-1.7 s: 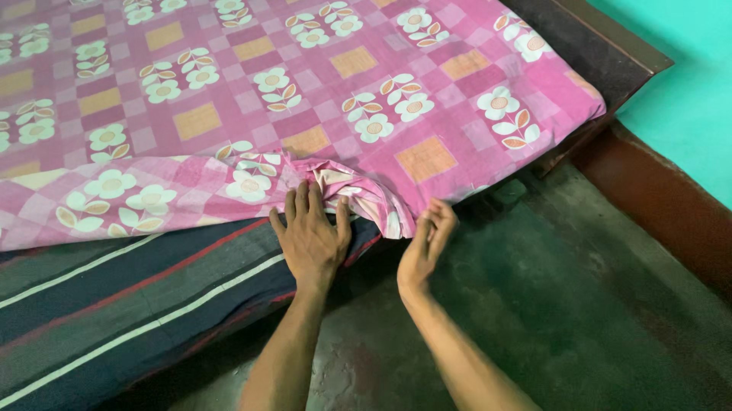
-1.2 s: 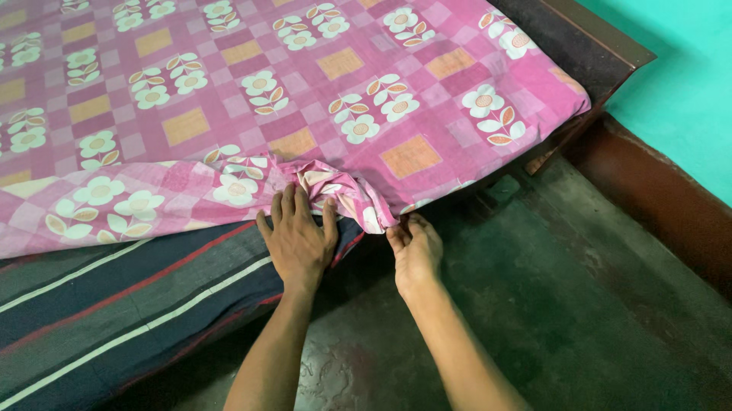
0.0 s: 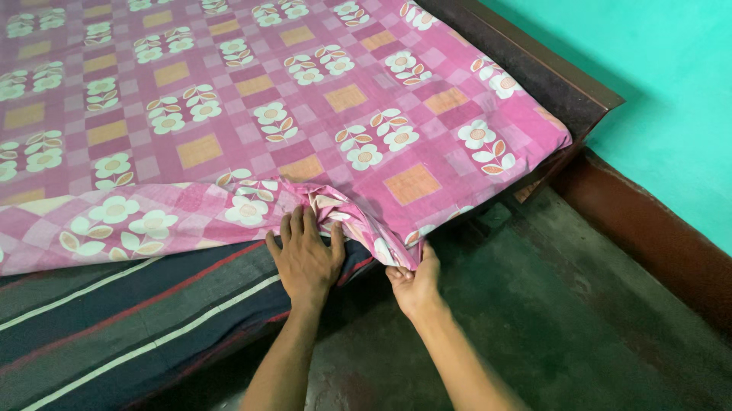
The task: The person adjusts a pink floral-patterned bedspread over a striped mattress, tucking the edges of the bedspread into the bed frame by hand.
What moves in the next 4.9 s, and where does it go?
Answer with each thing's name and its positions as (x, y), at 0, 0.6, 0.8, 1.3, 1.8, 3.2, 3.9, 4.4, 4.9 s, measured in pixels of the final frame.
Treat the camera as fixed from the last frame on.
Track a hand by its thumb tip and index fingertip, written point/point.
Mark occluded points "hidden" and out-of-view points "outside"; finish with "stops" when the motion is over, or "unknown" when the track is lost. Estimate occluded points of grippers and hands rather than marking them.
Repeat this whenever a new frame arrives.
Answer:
pink floral bedspread: (345, 97) (346, 98) (345, 97) (344, 99) (338, 98) (340, 98) (346, 96) (335, 92) (320, 85)
left hand: (338, 224)/(306, 207) (337, 224)/(306, 208) (337, 225)/(306, 208) (336, 229)/(308, 209) (335, 228)/(298, 202) (334, 227)/(306, 204) (332, 227)/(306, 213) (330, 227)/(302, 211) (377, 171)/(372, 157)
right hand: (422, 242)/(410, 248) (423, 242)/(408, 242) (425, 248)/(415, 243) (436, 251)/(438, 245) (387, 249)/(396, 227) (382, 200)/(368, 177) (383, 200)/(375, 178) (393, 160)/(399, 151) (397, 156)/(397, 160)

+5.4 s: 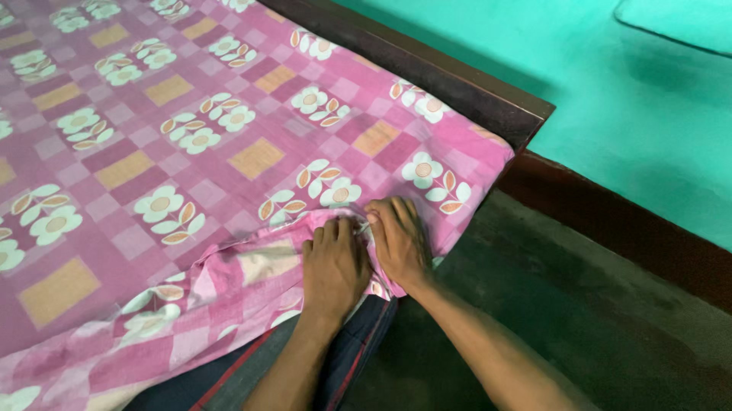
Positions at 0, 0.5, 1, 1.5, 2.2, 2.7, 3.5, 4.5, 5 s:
pink floral bedspread: (256, 159) (256, 158) (255, 160) (254, 159) (254, 169) (243, 170) (242, 173) (248, 167) (256, 160)
left hand: (364, 252)/(354, 229) (365, 259)/(365, 230) (364, 254)/(364, 228) (371, 255)/(365, 230) (373, 256)/(367, 226) (412, 306)/(406, 253) (352, 245)/(354, 213) (372, 252)/(360, 224) (393, 256)/(387, 237)
right hand: (374, 220)/(373, 214) (452, 255)/(451, 253) (420, 274)/(411, 275) (418, 267)/(416, 254) (434, 256)/(423, 252) (448, 251)/(452, 245) (386, 246)/(383, 199) (386, 278)/(390, 252) (395, 289)/(393, 275)

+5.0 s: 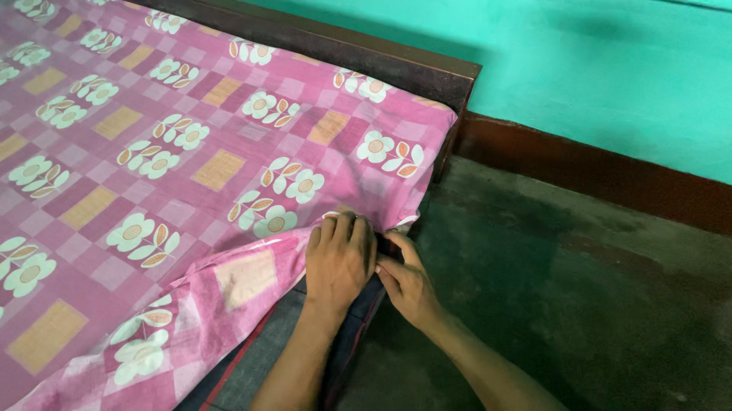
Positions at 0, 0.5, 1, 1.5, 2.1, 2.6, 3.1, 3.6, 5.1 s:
pink floral bedspread: (217, 170) (215, 169) (215, 172) (214, 171) (220, 171) (216, 172) (220, 172) (220, 168) (239, 164)
left hand: (370, 238)/(361, 221) (369, 237)/(356, 215) (369, 239)/(355, 214) (368, 240)/(356, 214) (365, 233)/(355, 211) (364, 231)/(354, 212) (365, 229)/(348, 192) (360, 225)/(334, 189) (362, 168)/(345, 184)
right hand: (379, 268)/(374, 256) (418, 208)/(409, 206) (407, 193)/(402, 197) (431, 196)/(424, 202) (454, 177)/(455, 176) (401, 215)/(390, 171) (371, 154)/(372, 127) (370, 246)/(359, 187) (373, 245)/(378, 179)

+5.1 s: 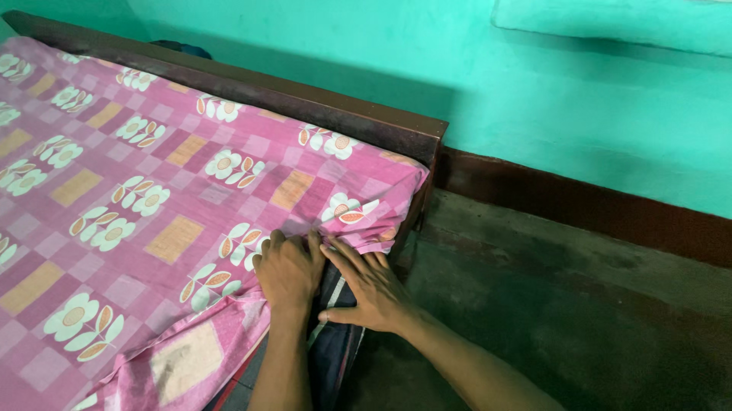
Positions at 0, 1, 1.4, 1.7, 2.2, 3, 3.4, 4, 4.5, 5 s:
left hand: (316, 233)/(301, 247) (318, 231)/(305, 247) (343, 234)/(322, 231) (343, 235)/(322, 234) (341, 236)/(323, 235) (344, 236)/(324, 233) (358, 244)/(334, 214) (330, 231)/(331, 230) (329, 232)/(313, 214) (346, 246)/(335, 221)
right hand: (324, 320)/(331, 246) (389, 232)/(383, 233) (388, 235)/(384, 226) (401, 246)/(397, 231) (401, 241)/(389, 239) (417, 259)/(417, 242) (415, 251)/(412, 231) (392, 227)/(393, 234) (355, 234)/(345, 214) (400, 236)/(406, 225)

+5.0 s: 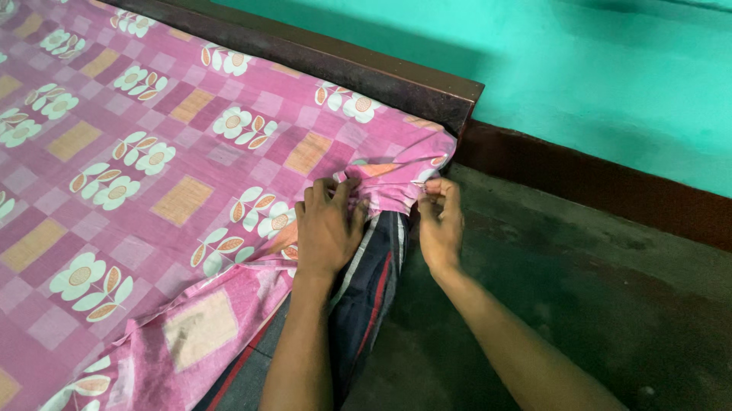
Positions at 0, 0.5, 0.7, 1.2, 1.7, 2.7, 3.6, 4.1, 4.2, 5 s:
pink floral bedspread: (182, 200) (180, 199) (181, 200) (180, 201) (180, 200) (179, 201) (203, 185) (190, 181) (188, 184) (181, 205)
left hand: (366, 206)/(354, 180) (362, 204)/(354, 179) (363, 203)/(357, 179) (369, 202)/(352, 170) (351, 201)/(332, 178) (309, 200)/(280, 173) (355, 220)/(336, 192) (353, 219)/(334, 192) (352, 216)/(334, 191) (353, 213)/(333, 183)
right hand: (418, 200)/(425, 188) (417, 201)/(422, 189) (431, 208)/(435, 200) (458, 175)/(458, 172) (401, 200)/(409, 163) (374, 226)/(392, 179) (358, 213)/(371, 202) (362, 217)/(369, 193) (360, 216)/(366, 187) (429, 187)/(438, 182)

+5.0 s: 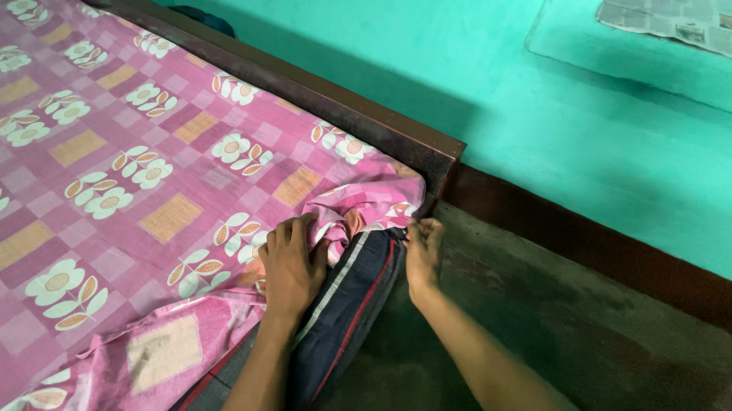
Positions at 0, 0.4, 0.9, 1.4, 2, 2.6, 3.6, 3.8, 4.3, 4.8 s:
left hand: (328, 242)/(312, 213) (331, 242)/(314, 213) (331, 244)/(313, 215) (329, 250)/(316, 219) (341, 262)/(326, 212) (299, 234)/(293, 227) (296, 236)/(292, 233) (292, 235)/(293, 237) (316, 252)/(292, 233) (281, 268)/(251, 257)
right hand: (407, 224)/(417, 219) (403, 228)/(415, 182) (415, 212)/(407, 196) (424, 179)/(408, 168) (426, 136)/(416, 131) (389, 207)/(409, 166) (393, 156)/(407, 136) (373, 164)/(394, 158) (380, 235)/(376, 179) (368, 230)/(360, 199)

